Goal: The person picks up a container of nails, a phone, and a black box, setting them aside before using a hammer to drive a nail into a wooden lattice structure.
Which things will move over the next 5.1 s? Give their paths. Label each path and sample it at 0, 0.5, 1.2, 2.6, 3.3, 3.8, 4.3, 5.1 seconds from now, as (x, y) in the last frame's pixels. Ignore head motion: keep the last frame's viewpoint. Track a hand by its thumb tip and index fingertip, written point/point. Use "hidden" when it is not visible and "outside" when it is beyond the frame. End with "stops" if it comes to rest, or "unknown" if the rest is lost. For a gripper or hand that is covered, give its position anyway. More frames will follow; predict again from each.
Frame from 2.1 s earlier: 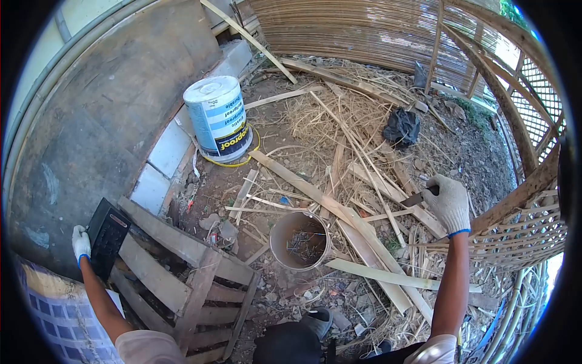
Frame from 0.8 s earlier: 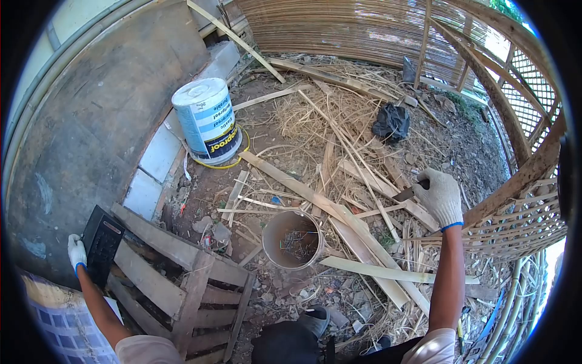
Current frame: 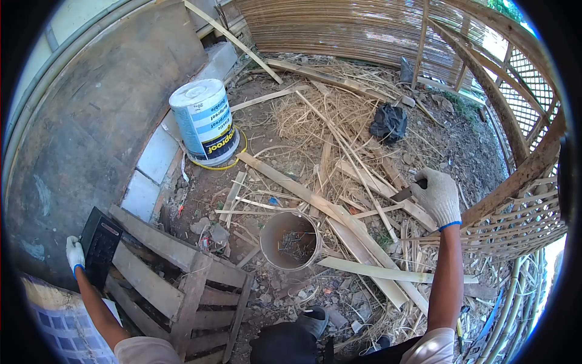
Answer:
machete with black handle: (404, 194) (403, 194) (403, 194) (404, 266) (396, 285) stops
left hand: (75, 244)/(75, 239) (75, 244)/(75, 239) (75, 244)/(75, 239) (294, 231)/(300, 225) unknown
right hand: (418, 185)/(420, 180) (418, 184)/(420, 179) (417, 184)/(420, 179) (401, 303)/(417, 286) (416, 331)/(428, 311) (431, 349)/(442, 330) (426, 311)/(432, 296) (436, 354)/(441, 348)

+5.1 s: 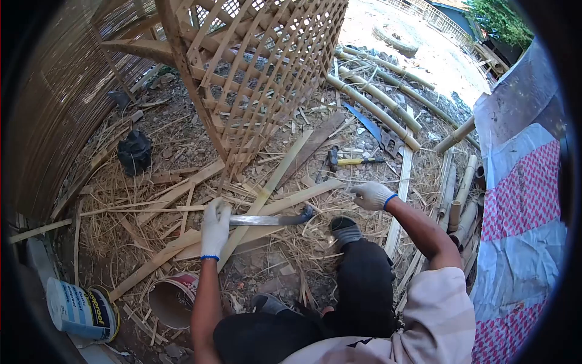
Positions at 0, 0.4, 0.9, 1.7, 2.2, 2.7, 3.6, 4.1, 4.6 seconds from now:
left hand: (227, 208)/(221, 200) (235, 166)/(225, 165) (233, 161)/(226, 169) (164, 239)/(167, 247) (174, 302)/(175, 300) (182, 301)/(183, 299) (178, 293)/(177, 293) (184, 287)/(183, 291) (171, 296)/(168, 289)
right hand: (356, 200)/(352, 193) (389, 169)/(392, 164) (393, 145)/(401, 147) (367, 135)/(373, 124) (337, 162)/(328, 153) (314, 172)/(305, 169) (350, 223)/(349, 224) (334, 243)/(332, 244) (353, 234)/(349, 236)

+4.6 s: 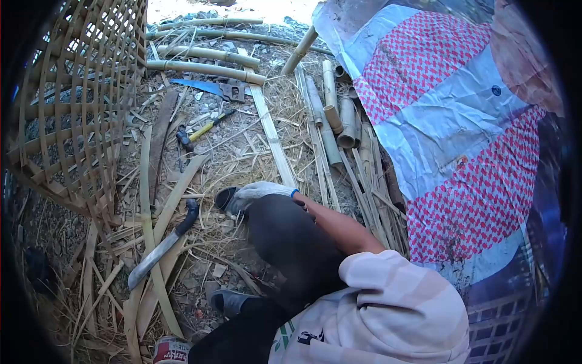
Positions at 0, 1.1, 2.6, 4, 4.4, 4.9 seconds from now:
left hand: outside (169, 356)/(167, 363) outside (169, 361)/(168, 361) (173, 360)/(170, 362) outside
right hand: (243, 199)/(240, 203) (246, 221)/(253, 235) unknown

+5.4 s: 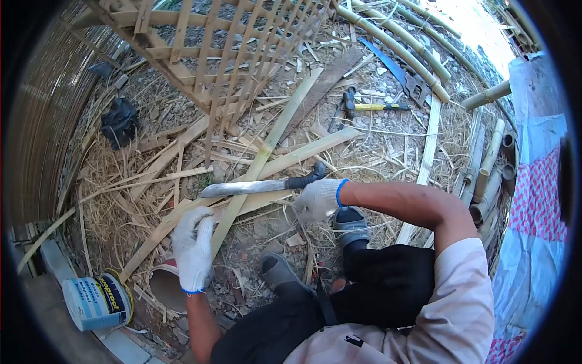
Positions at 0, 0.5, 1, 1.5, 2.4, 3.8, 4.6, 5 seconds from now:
yellow-handled hammer: (370, 106) (371, 107) (373, 115) (329, 124) (264, 187) (243, 125) (267, 149) (261, 149)
left hand: (206, 222)/(206, 213) (243, 216)/(245, 211) (251, 124)/(262, 117) (244, 133)/(251, 128) (248, 119)/(249, 114) (220, 110)/(222, 106) (222, 106)/(224, 104) (222, 105)/(225, 103)
right hand: (303, 214)/(305, 208) (360, 112)/(365, 100) (363, 109)/(368, 108) (314, 107)/(318, 118) (265, 176)/(258, 175) (236, 113)/(235, 123) (271, 143)/(256, 149) (252, 141)/(250, 143)

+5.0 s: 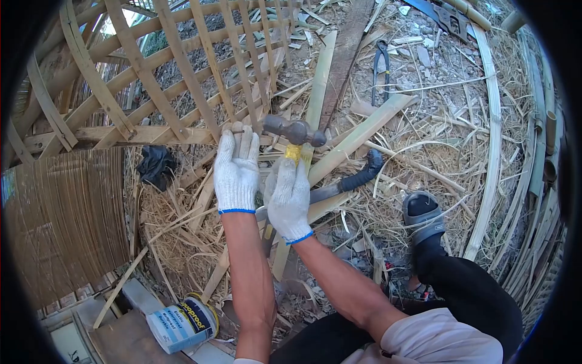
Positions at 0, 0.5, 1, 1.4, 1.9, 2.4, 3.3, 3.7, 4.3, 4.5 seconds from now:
yellow-handled hammer: (290, 166) (281, 160) (274, 163) (290, 159) (282, 158) (281, 160) (297, 173) (291, 174) (266, 155) (284, 159)
right hand: (272, 165)/(275, 162) (275, 156)/(272, 163) (275, 154)/(270, 161) (275, 155)/(271, 157) (275, 154)/(269, 162) (272, 156)/(272, 154) (286, 171)/(290, 175) (279, 170)/(284, 173) (263, 153)/(266, 149) (267, 154)/(269, 153)

